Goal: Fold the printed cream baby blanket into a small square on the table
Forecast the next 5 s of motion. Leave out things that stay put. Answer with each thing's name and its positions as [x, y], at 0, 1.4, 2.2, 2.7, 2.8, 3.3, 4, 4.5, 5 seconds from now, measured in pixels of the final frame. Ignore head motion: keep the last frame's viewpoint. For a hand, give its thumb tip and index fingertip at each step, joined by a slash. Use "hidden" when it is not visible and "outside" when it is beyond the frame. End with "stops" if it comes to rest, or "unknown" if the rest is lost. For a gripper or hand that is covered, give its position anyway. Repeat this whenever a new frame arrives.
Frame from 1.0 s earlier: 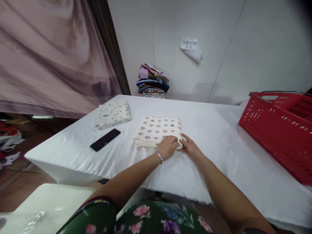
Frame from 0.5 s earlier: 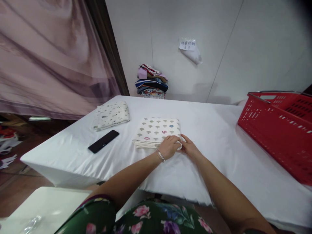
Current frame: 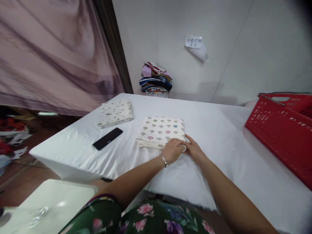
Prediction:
left hand: [183, 149]/[185, 151] [160, 144]/[162, 141] [163, 145]/[165, 145] [165, 145]/[165, 145] [165, 145]/[165, 144] [152, 144]/[154, 142] [142, 142]/[143, 141] [140, 143]/[144, 142] [144, 146]/[146, 142]
right hand: [183, 142]/[185, 135] [183, 142]/[185, 136] [184, 142]/[188, 134] [176, 148]/[174, 144] [177, 148]/[174, 144] [178, 150]/[175, 147] [167, 145]/[165, 143] [165, 147]/[164, 146] [165, 149]/[163, 145]

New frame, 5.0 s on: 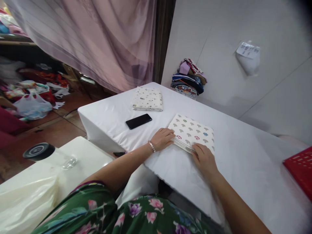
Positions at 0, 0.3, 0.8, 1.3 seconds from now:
left hand: [173, 141]/[175, 137] [175, 141]/[176, 138] [176, 141]/[175, 139] [177, 145]/[179, 139]

